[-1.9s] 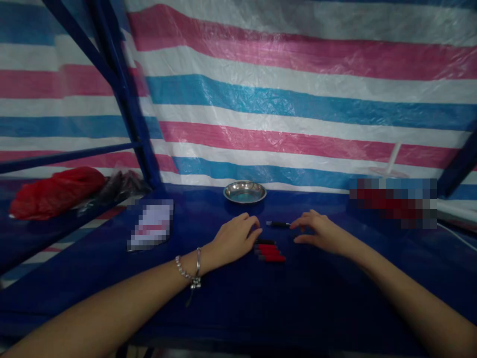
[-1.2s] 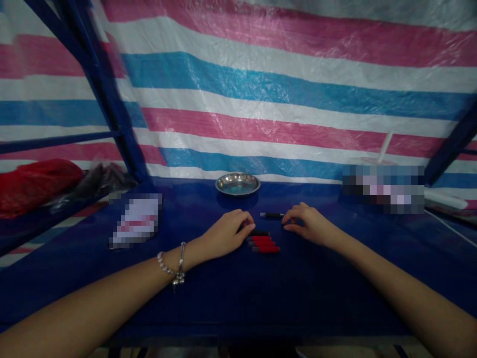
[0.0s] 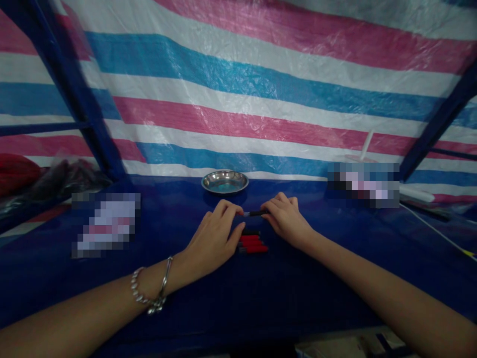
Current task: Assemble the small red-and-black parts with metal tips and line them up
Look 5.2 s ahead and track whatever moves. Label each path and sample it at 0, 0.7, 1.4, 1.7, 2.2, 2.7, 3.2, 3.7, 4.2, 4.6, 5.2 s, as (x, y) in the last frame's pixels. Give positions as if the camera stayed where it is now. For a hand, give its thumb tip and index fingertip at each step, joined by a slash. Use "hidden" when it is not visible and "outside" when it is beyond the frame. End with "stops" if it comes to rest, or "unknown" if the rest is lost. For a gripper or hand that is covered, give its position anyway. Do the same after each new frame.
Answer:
small black pen part: (254, 213) (253, 217) (255, 217) (256, 216) (256, 217) (244, 211) (247, 226) (254, 228) stops
small red pen part: (255, 249) (255, 249) (255, 249) (255, 249) (255, 249) (255, 249) (255, 249) (259, 249) (258, 258) (258, 226) (255, 217)
left hand: (243, 225)/(245, 216) (244, 221)/(245, 220) (245, 221)/(244, 222) (247, 222)/(245, 223) (245, 219)/(244, 229) (234, 206)/(235, 228) (240, 223)/(238, 225) (258, 257)/(256, 251) (256, 265)/(249, 260) (251, 232)/(248, 230) (247, 223)/(245, 226)
right hand: (264, 214)/(261, 212) (264, 216)/(265, 227) (267, 219)/(265, 216) (267, 213)/(266, 214) (269, 218)/(267, 216) (278, 215)/(266, 214) (273, 219)/(268, 222) (270, 219)/(268, 218) (272, 217)/(269, 216) (271, 214)/(268, 211) (269, 216)/(268, 212)

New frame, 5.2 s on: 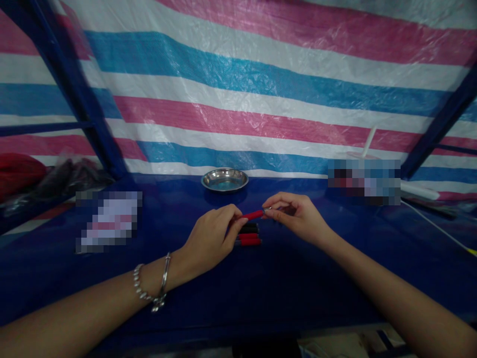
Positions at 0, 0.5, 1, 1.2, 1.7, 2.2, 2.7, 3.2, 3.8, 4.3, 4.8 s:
small red pen part: (253, 215) (253, 215) (253, 216) (254, 216) (254, 216) (253, 217) (253, 217) (252, 219) (253, 225) (256, 240) (256, 247)
left hand: (244, 220)/(242, 223) (244, 221)/(241, 225) (245, 220)/(242, 225) (244, 222)/(242, 226) (245, 222)/(242, 226) (244, 222)/(242, 226) (244, 221)/(242, 226) (244, 220)/(239, 233) (245, 225)/(242, 232) (250, 245)/(243, 247) (252, 250)/(245, 249)
right hand: (266, 213)/(265, 209) (264, 219)/(264, 211) (263, 217)/(261, 212) (264, 212)/(264, 222) (263, 213)/(264, 216) (262, 216)/(261, 216) (262, 221)/(261, 217) (263, 218)/(266, 226) (262, 225)/(267, 231) (268, 243)/(268, 243) (267, 249)/(268, 246)

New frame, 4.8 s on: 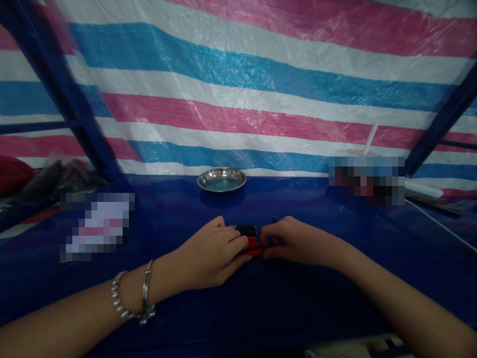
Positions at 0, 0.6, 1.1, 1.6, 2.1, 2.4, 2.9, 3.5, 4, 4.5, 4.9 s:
small red pen part: (254, 253) (251, 255) (260, 209) (253, 220) stops
small red pen part: (251, 245) (251, 245) (247, 248) (249, 249) (251, 250) (253, 244) (255, 228) (248, 215) stops
left hand: (249, 257)/(243, 255) (239, 250)/(238, 250) (239, 254)/(236, 250) (240, 258)/(239, 254) (240, 257)/(239, 254) (243, 249)/(240, 248) (243, 237)/(240, 236) (236, 223)/(235, 224) stops
right hand: (266, 255)/(267, 251) (266, 261)/(265, 255) (271, 216)/(272, 215) (265, 220)/(264, 219) (272, 212)/(272, 209) (271, 216)/(272, 215) (274, 213)/(274, 213) (266, 211)/(264, 207) (261, 220)/(260, 214) (260, 218)/(260, 219) (260, 222)/(258, 212)

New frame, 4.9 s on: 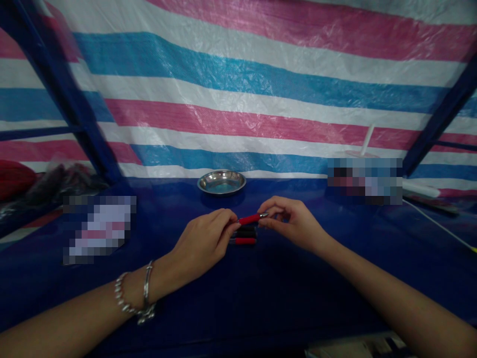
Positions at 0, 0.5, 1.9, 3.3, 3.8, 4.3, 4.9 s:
small red pen part: (244, 241) (244, 241) (244, 241) (247, 244) (245, 242) (247, 241) (249, 229)
left hand: (237, 225)/(236, 227) (237, 225)/(237, 226) (239, 226)/(238, 226) (241, 243)/(238, 241) (239, 250)/(236, 243) (239, 246)/(235, 244) (241, 236)/(237, 235)
right hand: (260, 223)/(258, 213) (260, 220)/(260, 218) (263, 223)/(260, 222) (271, 213)/(264, 211) (271, 214)/(261, 212) (278, 224)/(279, 220) (285, 226)/(285, 225)

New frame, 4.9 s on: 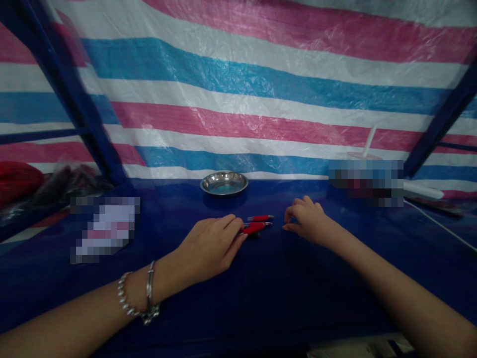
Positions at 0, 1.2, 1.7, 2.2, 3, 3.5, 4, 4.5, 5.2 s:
small red pen part: (253, 229) (251, 223) (252, 223) (251, 224) (251, 223) (252, 224) (252, 224) (257, 217) (265, 213)
left hand: (244, 236)/(241, 236) (241, 231)/(240, 230) (242, 232)/(241, 231) (242, 232)/(241, 231) (242, 231)/(241, 229) (242, 231)/(242, 228) (243, 231)/(242, 229) (244, 231)/(240, 224) (240, 233)/(245, 229)
right hand: (287, 226)/(288, 225) (263, 223)/(263, 219) (263, 221)/(262, 224) (262, 225)/(263, 222) (262, 225)/(261, 222) (262, 225)/(262, 224) (262, 228)/(259, 222) (268, 219)/(265, 219) (273, 211)/(271, 210)

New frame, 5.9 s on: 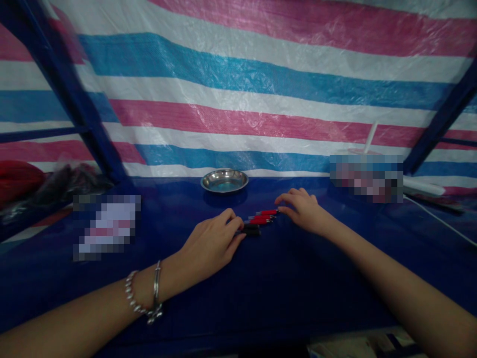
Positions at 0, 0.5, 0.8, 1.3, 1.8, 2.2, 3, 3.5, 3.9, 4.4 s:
small black pen part: (250, 232) (252, 237) (253, 239) (252, 236) (253, 220) stops
left hand: (242, 236)/(242, 231) (243, 238)/(240, 234) (243, 242)/(238, 240) (241, 242)/(239, 241) (243, 228)/(243, 227) (243, 228)/(242, 228) (243, 228)/(244, 229) (243, 228)/(243, 231) (243, 227)/(243, 228) (242, 227)/(242, 226)
right hand: (281, 207)/(276, 204) (291, 223)/(292, 217) (295, 224)/(293, 221) (295, 219)/(295, 218) (266, 218)/(267, 215) (265, 222)/(267, 216) (262, 221)/(266, 218) (264, 223)/(267, 219) (263, 218)/(266, 223) (266, 221)/(266, 225)

